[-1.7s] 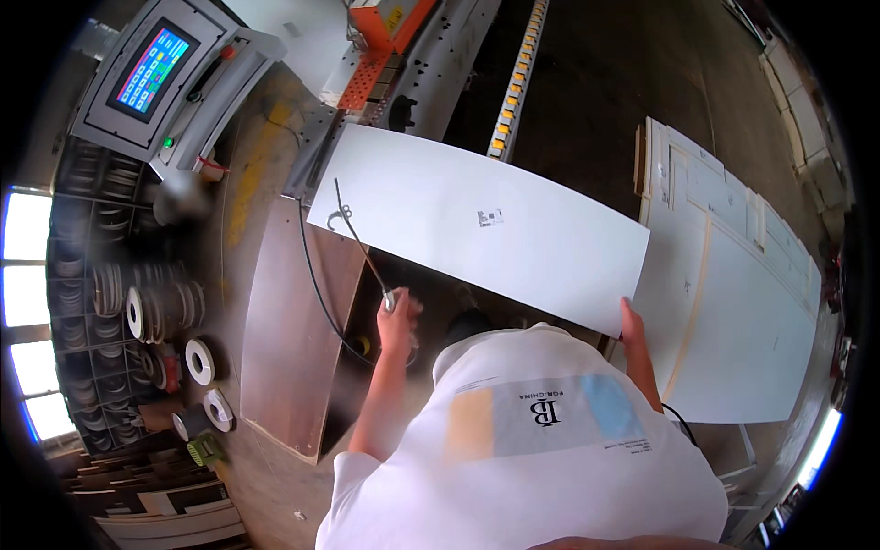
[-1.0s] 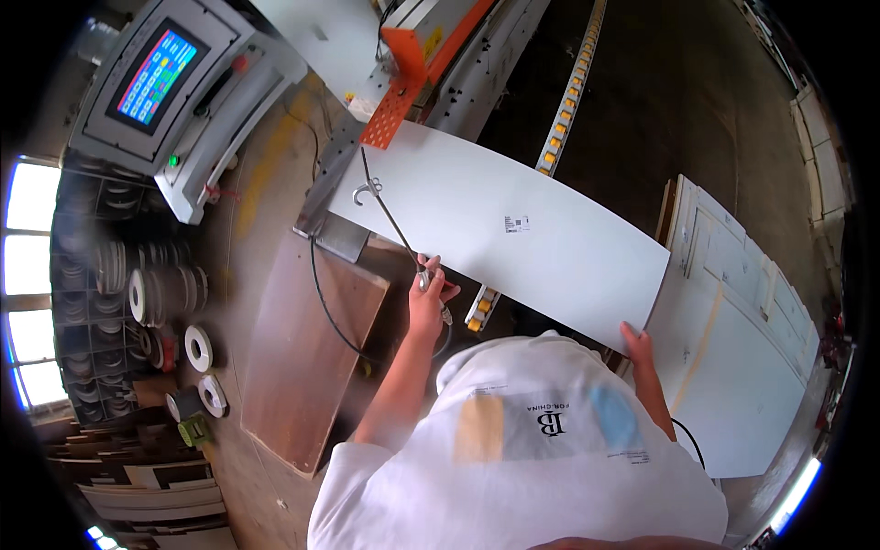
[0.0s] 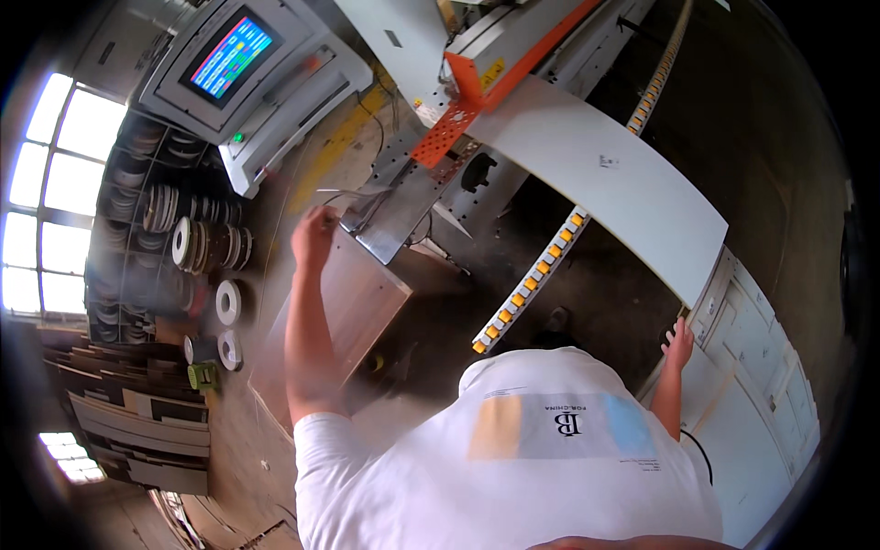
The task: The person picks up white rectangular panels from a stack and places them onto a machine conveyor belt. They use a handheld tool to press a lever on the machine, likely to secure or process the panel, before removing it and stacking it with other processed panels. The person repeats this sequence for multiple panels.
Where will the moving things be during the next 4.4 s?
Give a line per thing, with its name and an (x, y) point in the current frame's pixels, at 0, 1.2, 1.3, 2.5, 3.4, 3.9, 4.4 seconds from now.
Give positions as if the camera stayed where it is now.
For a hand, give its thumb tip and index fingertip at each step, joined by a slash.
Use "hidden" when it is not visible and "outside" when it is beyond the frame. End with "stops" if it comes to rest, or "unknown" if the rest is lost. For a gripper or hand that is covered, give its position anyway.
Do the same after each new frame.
air blow gun with hose: (327, 206) (301, 188) stops
short grooved white panel: hidden (717, 290) (717, 290) (760, 297) (768, 334) (742, 307) (720, 303)
left hand: (341, 219)/(338, 215) (443, 212)/(440, 204) (460, 217)/(458, 209) (720, 289)/(734, 273) (717, 304)/(742, 289) (711, 294)/(709, 284) (670, 284)/(664, 272)
right hand: (683, 319)/(682, 323) (592, 417)/(588, 423) (596, 413)/(593, 419) (589, 421)/(583, 417) (752, 355)/(747, 351) (749, 320)/(750, 313) (738, 302)/(753, 290)

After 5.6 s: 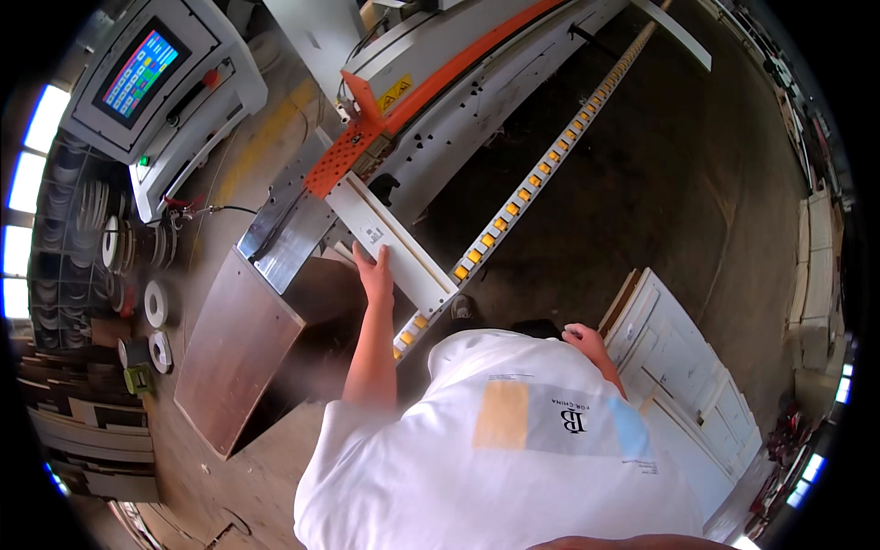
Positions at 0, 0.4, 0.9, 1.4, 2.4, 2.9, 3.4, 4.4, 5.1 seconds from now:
short grooved white panel: (389, 245) (380, 220) (419, 178) (486, 155) (717, 140) stops
medium white drilled panel: (676, 369) (676, 369) (676, 369) (676, 369) (677, 364) (686, 361) (723, 319) (459, 270) (316, 241)
left hand: (383, 249)/(359, 244) (370, 220)/(345, 217) (391, 185)/(364, 177) (421, 145)/(402, 144) (522, 303)/(524, 291) (527, 298)/(530, 289) (634, 310)/(640, 294) (442, 283)/(443, 270) (315, 263)/(331, 259)
right hand: (565, 335)/(568, 328) (572, 335)/(574, 331) (570, 357)/(569, 356) (560, 375)/(559, 375) (648, 332)/(659, 327) (649, 334)/(657, 334) (709, 292)/(716, 292) (559, 281)/(569, 269) (547, 337)/(550, 332)

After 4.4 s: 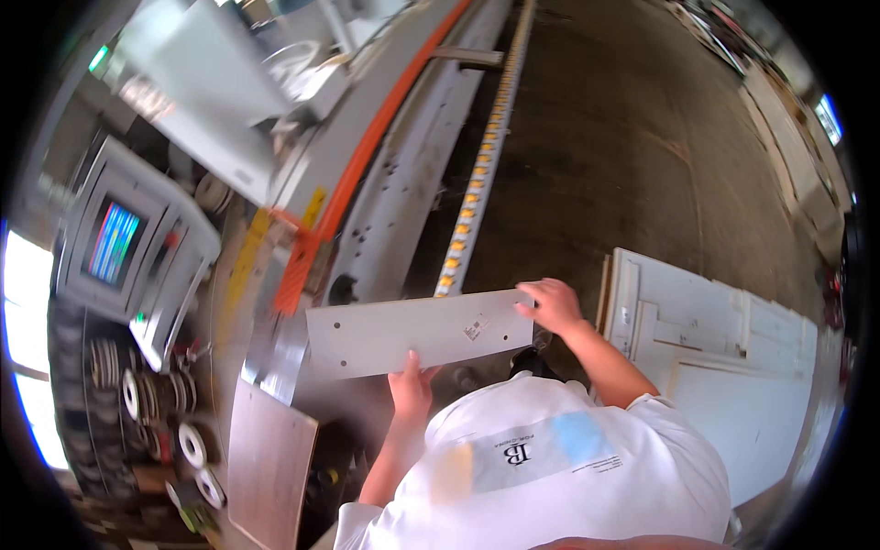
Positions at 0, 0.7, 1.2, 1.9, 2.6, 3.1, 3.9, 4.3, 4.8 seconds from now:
medium white drilled panel: (419, 334) (296, 354) (288, 339) (301, 307) hidden hidden hidden hidden hidden
narrow white drilled panel: (693, 343) (693, 343) (693, 343) (693, 343) (693, 343) (683, 345) (688, 325) (712, 261) (587, 266)
left hand: (412, 350)/(412, 339) (313, 369)/(327, 361) (308, 347)/(318, 347) (330, 288)/(342, 286) (439, 306)/(414, 289) (423, 314)/(398, 295) (407, 319)/(384, 302) (417, 321)/(398, 298) (551, 250)/(562, 247)
right hand: (519, 305)/(525, 290) (543, 358)/(545, 352) (566, 386)/(567, 385) (559, 398)/(558, 397) (602, 367)/(609, 369) (640, 333)/(651, 345) (662, 316)/(670, 291) (725, 258)/(746, 236) (683, 310)/(689, 256)

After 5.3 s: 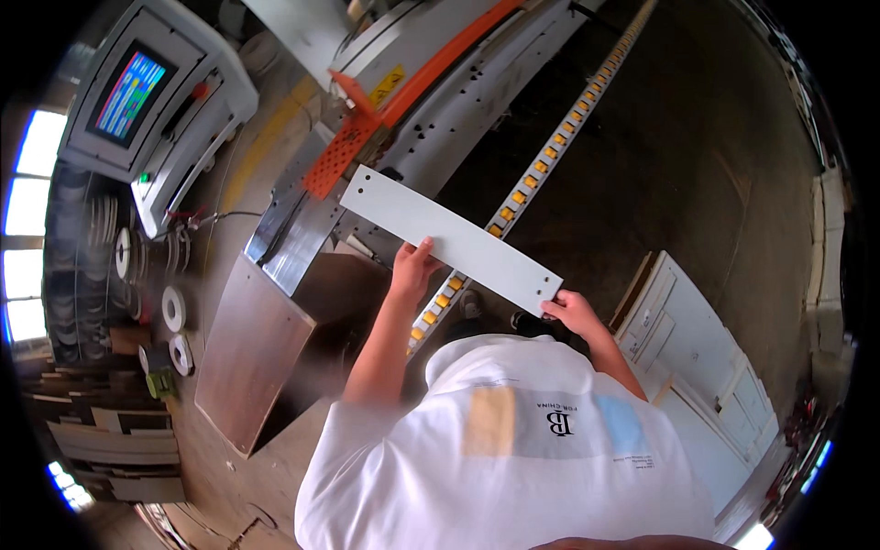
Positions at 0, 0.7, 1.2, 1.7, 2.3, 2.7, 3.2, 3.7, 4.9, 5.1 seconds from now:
narrow white drilled panel: (451, 241) (405, 232) (449, 190) (473, 142) (513, 99) stops
narrow white drilled panel: (655, 341) (655, 341) (655, 341) (655, 341) (653, 337) (652, 339) (667, 316) (668, 313) (677, 305) (686, 291)
left hand: (429, 237)/(435, 235) (383, 225)/(358, 217) (411, 181)/(386, 170) (432, 139)/(410, 133) (486, 219)/(470, 190) (490, 220)/(471, 193) unknown
right hand: (544, 302)/(541, 304) (525, 298)/(524, 293) (569, 354)/(567, 355) (576, 365)/(573, 370) (642, 335)/(658, 338) (643, 333)/(660, 332) (668, 293)/(686, 294) (672, 316)/(682, 321) (670, 305)/(683, 311) (693, 295)/(687, 291)

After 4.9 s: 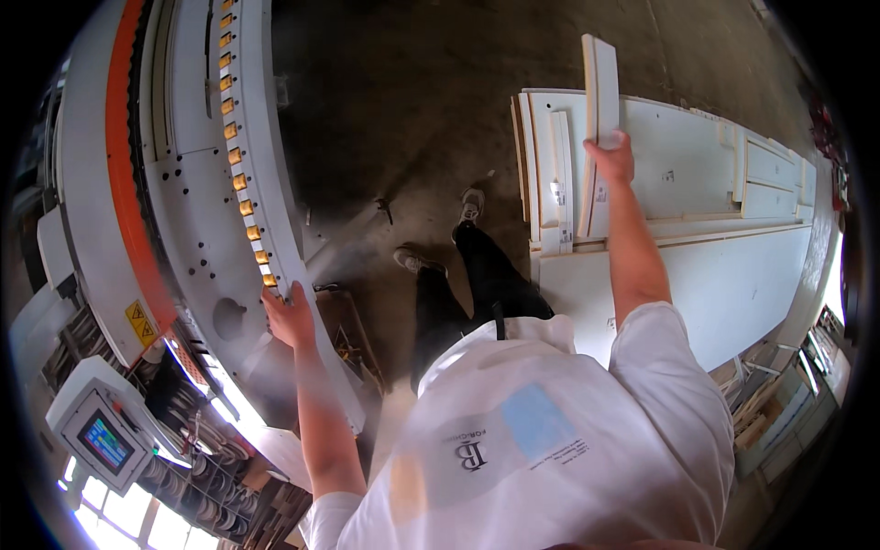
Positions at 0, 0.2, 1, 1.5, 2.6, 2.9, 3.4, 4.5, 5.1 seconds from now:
narrow white drilled panel: (598, 137) (591, 128) (269, 352) (268, 382) (239, 353) (225, 312) (190, 14) stops
bundle of thin white strips: (561, 176) (561, 176) (561, 176) (561, 176) (561, 176) (561, 176) (558, 177) (575, 130) (566, 77)
left hand: (295, 285)/(263, 284) (296, 282)/(265, 281) (309, 331)/(307, 331) (291, 367)/(287, 360) (233, 329)/(225, 331) (215, 295)/(204, 300) (261, 271)/(256, 261) (266, 284)/(262, 281) (266, 281)/(264, 277)
right hand: (588, 144)/(615, 132) (606, 127)/(597, 116) (284, 318)/(249, 297) (278, 284)/(258, 263) (499, 290)/(503, 277) (502, 303)/(508, 296) (549, 238)/(564, 234) (566, 193)/(591, 187) (578, 145)/(590, 144)

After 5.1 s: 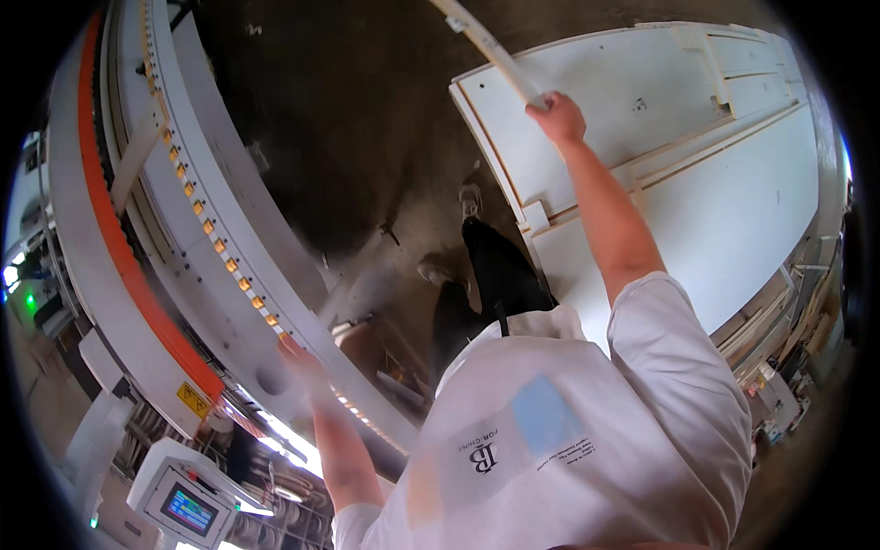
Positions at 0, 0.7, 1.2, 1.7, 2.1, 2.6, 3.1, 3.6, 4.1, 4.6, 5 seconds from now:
bundle of thin white strips: (488, 48) (640, 338) (637, 442) (658, 423) (684, 398) (679, 383) (687, 379) hidden hidden hidden hidden
left hand: (284, 337)/(285, 333) (271, 302)/(260, 298) (416, 323)/(411, 308) (514, 391)/(514, 382) (544, 423)/(540, 412) (537, 423)/(533, 415) (537, 413)/(536, 409) (457, 404)/(458, 404) (469, 402)/(469, 399) (446, 383)/(444, 374) (396, 336)/(393, 324)
right hand: (529, 110)/(544, 103) (590, 374)/(600, 369) (583, 439)/(585, 441) (620, 423)/(620, 424) (653, 402)/(652, 404) (638, 392)/(641, 394) (561, 397)/(553, 392) (562, 404)/(562, 402) (581, 390)/(579, 391) (569, 353)/(574, 353) (532, 282)/(533, 282)

